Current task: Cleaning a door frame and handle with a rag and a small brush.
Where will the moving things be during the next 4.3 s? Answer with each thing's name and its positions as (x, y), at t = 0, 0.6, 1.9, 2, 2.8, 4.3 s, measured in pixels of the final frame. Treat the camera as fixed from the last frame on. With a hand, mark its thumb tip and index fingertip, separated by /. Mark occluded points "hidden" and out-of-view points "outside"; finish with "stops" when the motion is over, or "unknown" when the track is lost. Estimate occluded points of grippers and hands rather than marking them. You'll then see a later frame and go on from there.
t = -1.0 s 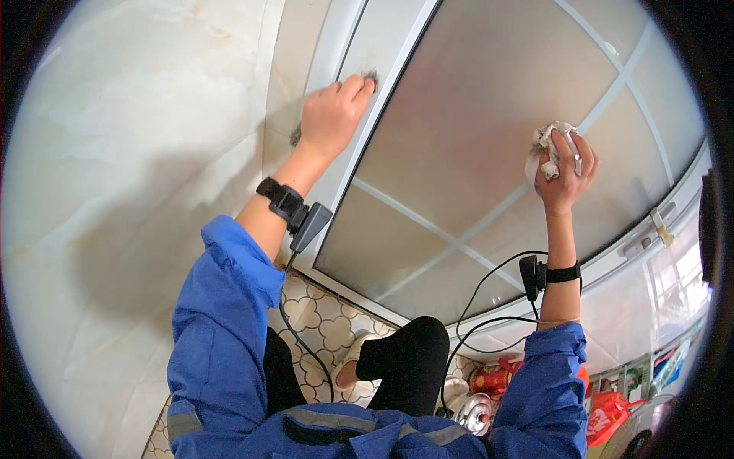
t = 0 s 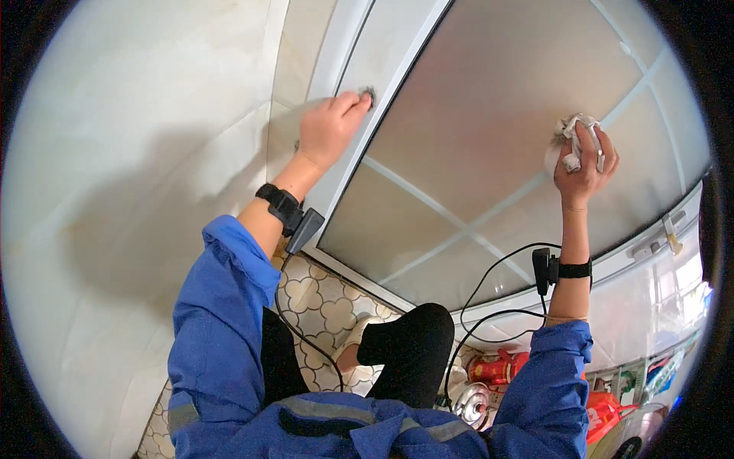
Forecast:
crumpled white rag: (578, 139) (576, 139) (581, 142) (580, 142) (572, 138) (349, 137)
grey steel wool scourer: (366, 98) (366, 93) (372, 94) (367, 94) (369, 96) (304, 175)
left hand: (364, 103)/(362, 102) (363, 103)/(363, 101) (369, 104)/(370, 99) (366, 105)/(367, 101) (366, 109)/(369, 102) (293, 157)/(290, 149)
right hand: (570, 142)/(576, 123) (569, 144)/(575, 124) (572, 141)/(579, 124) (573, 141)/(579, 124) (566, 135)/(572, 117) (334, 150)/(329, 128)

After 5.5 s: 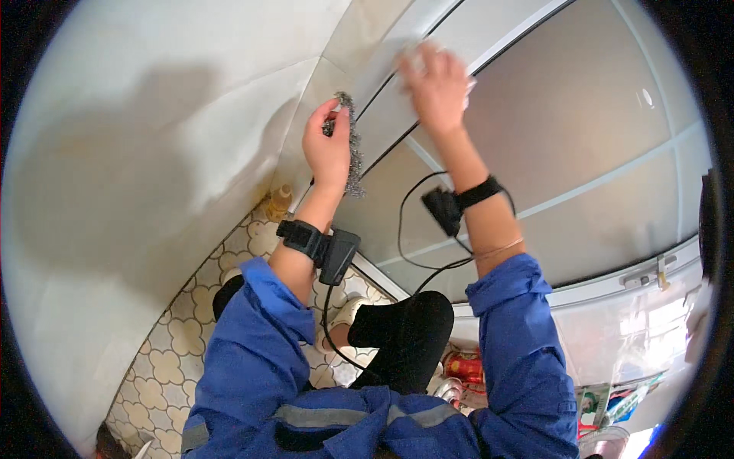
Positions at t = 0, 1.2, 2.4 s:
crumpled white rag: (436, 80) (569, 162) (568, 161)
grey steel wool scourer: (347, 132) (412, 94) (407, 97)
left hand: (344, 111)/(336, 103) (402, 108)/(411, 95) (399, 106)/(407, 97)
right hand: (411, 77)/(402, 62) (560, 163)/(564, 150) (557, 165)/(562, 149)

